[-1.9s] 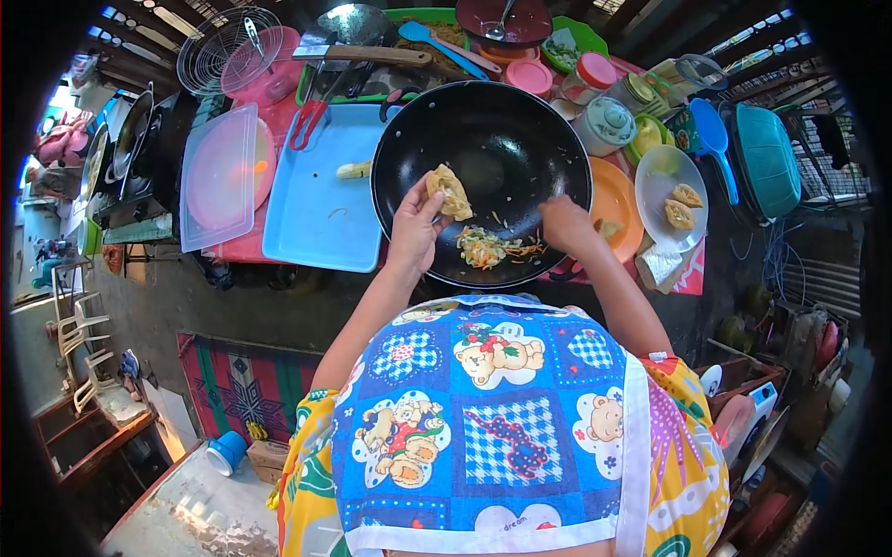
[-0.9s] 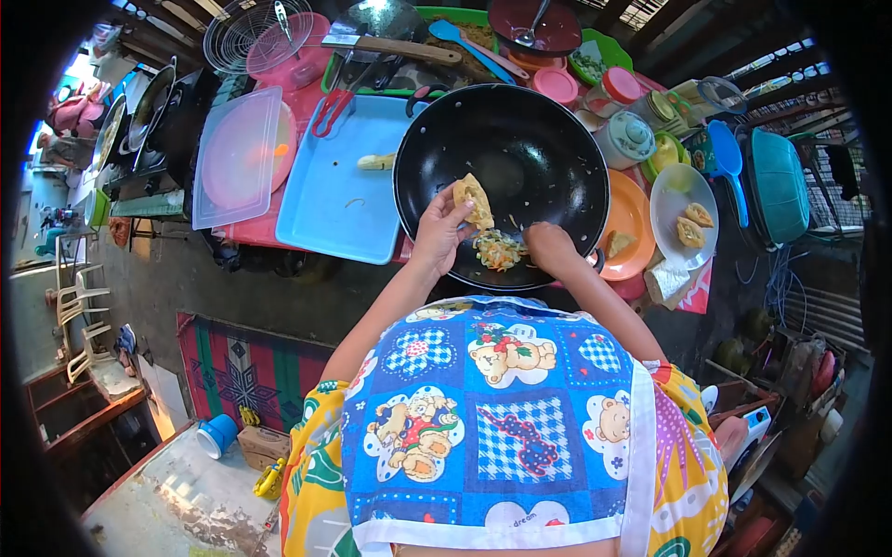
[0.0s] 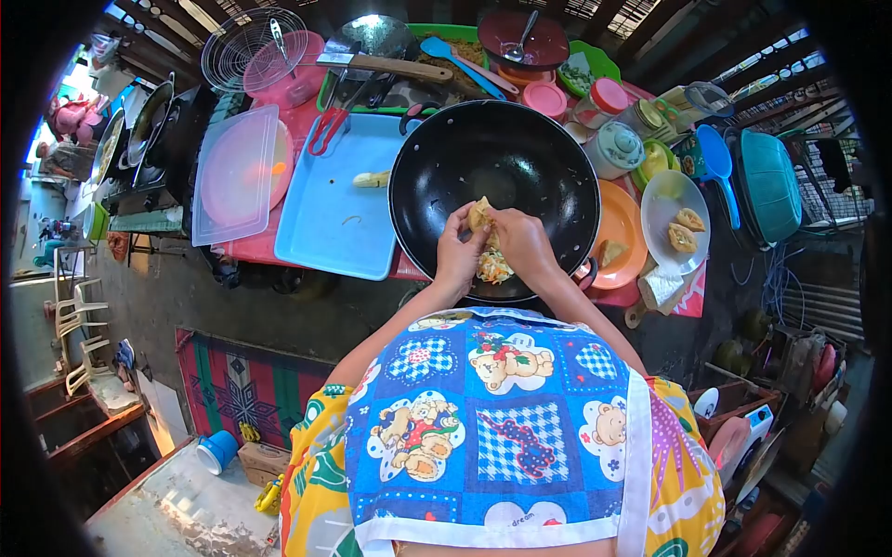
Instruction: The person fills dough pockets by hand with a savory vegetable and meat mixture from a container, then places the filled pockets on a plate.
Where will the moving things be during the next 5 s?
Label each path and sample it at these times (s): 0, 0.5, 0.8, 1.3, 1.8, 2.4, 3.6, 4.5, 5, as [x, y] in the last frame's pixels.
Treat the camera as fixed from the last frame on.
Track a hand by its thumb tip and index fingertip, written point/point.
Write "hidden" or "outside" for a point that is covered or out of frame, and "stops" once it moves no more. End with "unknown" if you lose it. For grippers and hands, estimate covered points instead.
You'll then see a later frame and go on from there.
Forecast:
fried dough pocket: [481, 217] [482, 219] [485, 217] [488, 219] [489, 212] [564, 208] [679, 199] stops
fried dough pocket: hidden hidden hidden hidden hidden [632, 221] hidden hidden [621, 204]
left hand: [488, 226]/[477, 206] [490, 229]/[481, 207] [485, 223]/[477, 202] [493, 227]/[486, 204] [494, 217]/[485, 197] [588, 213]/[576, 194] [448, 224]/[443, 213] [488, 215]/[487, 199] [568, 230]/[565, 218]
right hand: [497, 227]/[490, 216] [497, 217]/[494, 210] [500, 217]/[500, 207] [492, 214]/[496, 205] [500, 228]/[503, 206] [585, 232]/[603, 193] [540, 240]/[524, 240] [601, 231]/[594, 207] [629, 223]/[638, 201]

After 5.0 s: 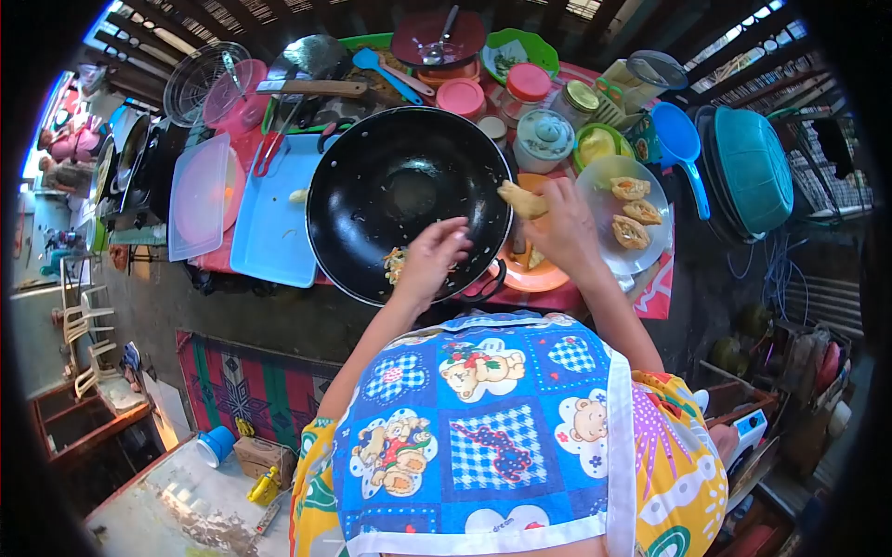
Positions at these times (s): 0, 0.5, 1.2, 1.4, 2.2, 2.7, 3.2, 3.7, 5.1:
fried dough pocket: [523, 201] [429, 233] [387, 227] [385, 227] [383, 233] [369, 226] [362, 229] [362, 233] [385, 238]
shredded vegetable filling: [394, 265] [394, 265] [394, 265] [394, 265] [394, 265] [394, 265] [389, 268] [388, 271] [363, 276]
left hand: [458, 234]/[462, 221] [426, 234]/[424, 214] [382, 232]/[381, 212] [380, 232]/[380, 211] [374, 230]/[381, 218] [355, 224]/[361, 211] [347, 227]/[352, 216] [348, 231]/[353, 218] [374, 236]/[380, 224]
right hand: [532, 221]/[541, 196] [443, 236]/[446, 207] [391, 232]/[390, 215] [387, 227]/[388, 211] [382, 228]/[386, 220] [436, 247]/[426, 241] [408, 282]/[416, 257] [418, 279]/[416, 265] [384, 243]/[389, 236]

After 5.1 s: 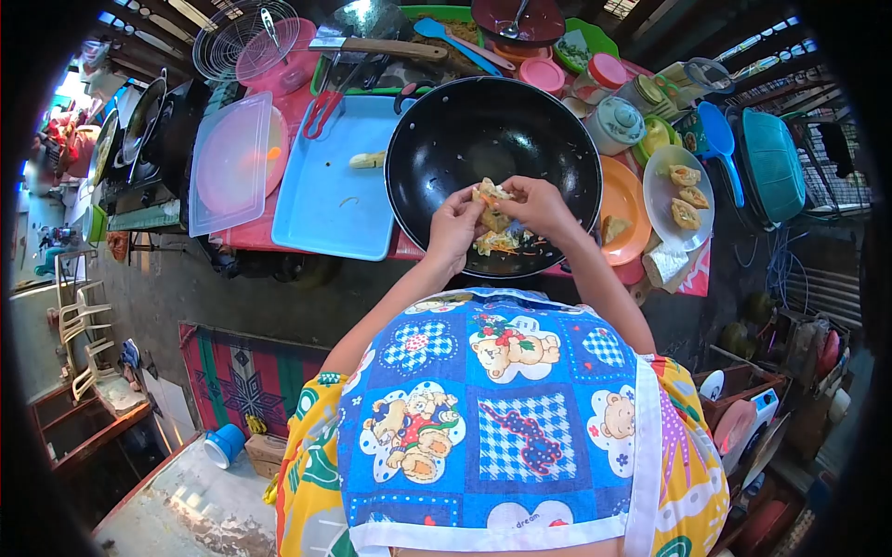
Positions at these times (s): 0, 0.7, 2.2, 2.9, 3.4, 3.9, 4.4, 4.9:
fried dough pocket: [491, 203] [482, 192] [485, 190] [485, 183] [483, 191] [465, 185] stops
left hand: [481, 200]/[481, 190] [478, 194]/[478, 181] [475, 192]/[473, 177] [473, 185]/[473, 172] [476, 193]/[475, 178] [452, 186]/[450, 170] [464, 195]/[457, 177] [467, 193]/[457, 174]
right hand: [496, 207]/[496, 202] [495, 201]/[491, 176] [499, 199]/[503, 191] [498, 209]/[503, 200] [494, 198]/[495, 192] [517, 223]/[512, 213] [515, 239]/[517, 235] [513, 245]/[518, 237]

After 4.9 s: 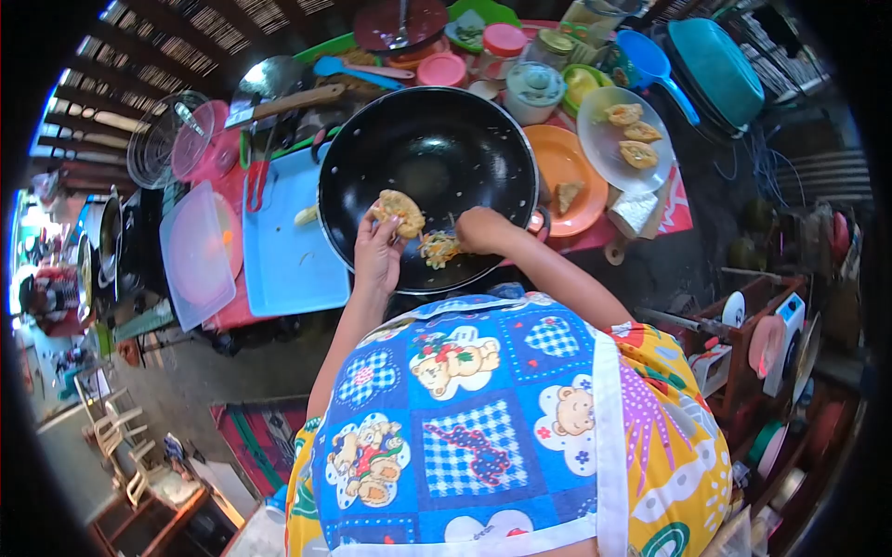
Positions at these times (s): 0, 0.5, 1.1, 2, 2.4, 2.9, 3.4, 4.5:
left hand: [395, 218]/[382, 203] [394, 221]/[383, 208] [409, 222]/[397, 205] [393, 221]/[389, 200] [390, 223]/[386, 200] [386, 226]/[387, 200] [385, 216]/[384, 203] [406, 218]/[402, 202]
right hand: [465, 249]/[468, 238] [460, 253]/[464, 245] [419, 215]/[413, 207] [405, 220]/[402, 209] [408, 221]/[403, 215] [394, 222]/[384, 206] [402, 217]/[399, 213] [421, 216]/[417, 199]

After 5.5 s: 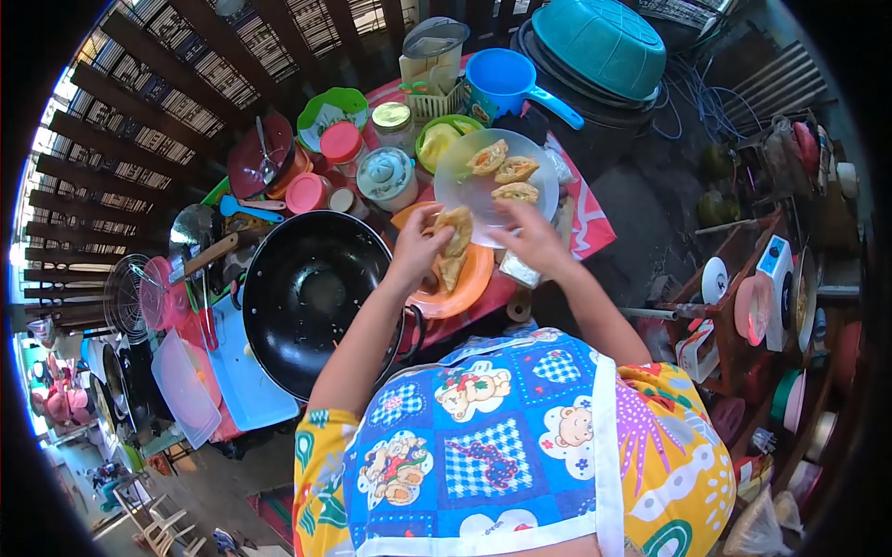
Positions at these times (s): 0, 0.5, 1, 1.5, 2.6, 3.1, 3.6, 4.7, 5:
fried dough pocket: [452, 230] [478, 192] [467, 202] stops
fried dough pocket: [447, 272] [447, 272] [447, 272] hidden [317, 359] [312, 357] [307, 355] [318, 353] [318, 350]
shredded vegetable filling: [354, 358] [354, 358] [354, 358] [354, 358] [354, 358] [348, 362] [343, 368] [320, 393] [320, 393]
left hand: [449, 226]/[442, 208] [476, 197]/[471, 180] [444, 191]/[442, 184] [291, 313]/[292, 302] [301, 375]/[297, 356] unknown
right hand: [492, 234]/[496, 203] [544, 204]/[542, 191] [473, 246]/[468, 241] [444, 277]/[431, 274] [312, 368]/[305, 355] [348, 344]/[338, 340] [351, 365]/[344, 358] [311, 364]/[301, 354] [317, 362]/[313, 358]

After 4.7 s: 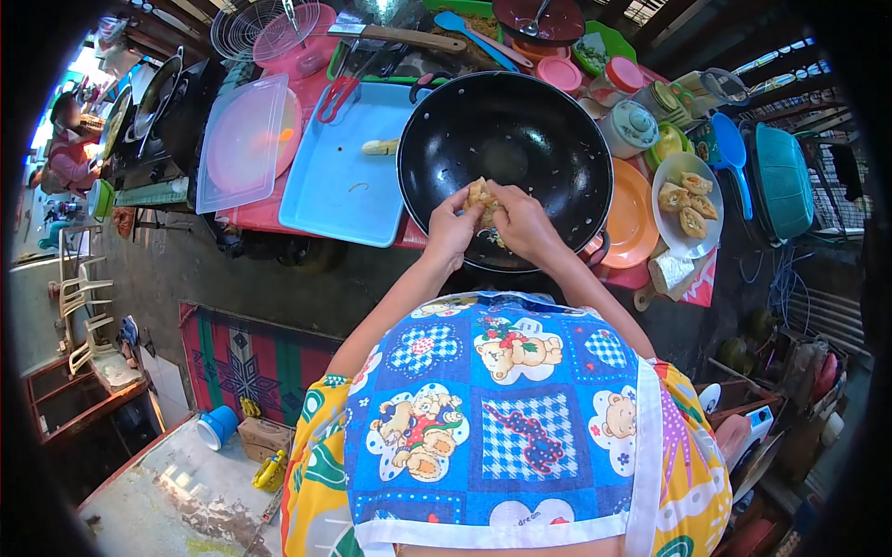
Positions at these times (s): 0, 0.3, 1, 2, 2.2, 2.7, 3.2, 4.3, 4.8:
fried dough pocket: [481, 202] [481, 200] [484, 196] [485, 198] [484, 198] [490, 193] [454, 187] [476, 189] [479, 189]
left hand: [483, 204]/[478, 186] [484, 205]/[479, 186] [484, 202]/[483, 185] [488, 204]/[482, 184] [486, 205]/[483, 185] [487, 198]/[484, 179] [448, 190]/[445, 172] [471, 189]/[467, 173] [474, 188]/[469, 173]
right hand: [499, 205]/[493, 189] [496, 209]/[494, 202] [500, 199]/[495, 189] [493, 196]/[497, 192] [492, 198]/[496, 197] [505, 206]/[505, 201] [535, 242]/[530, 234] [520, 251]/[516, 249] [504, 233]/[497, 232]

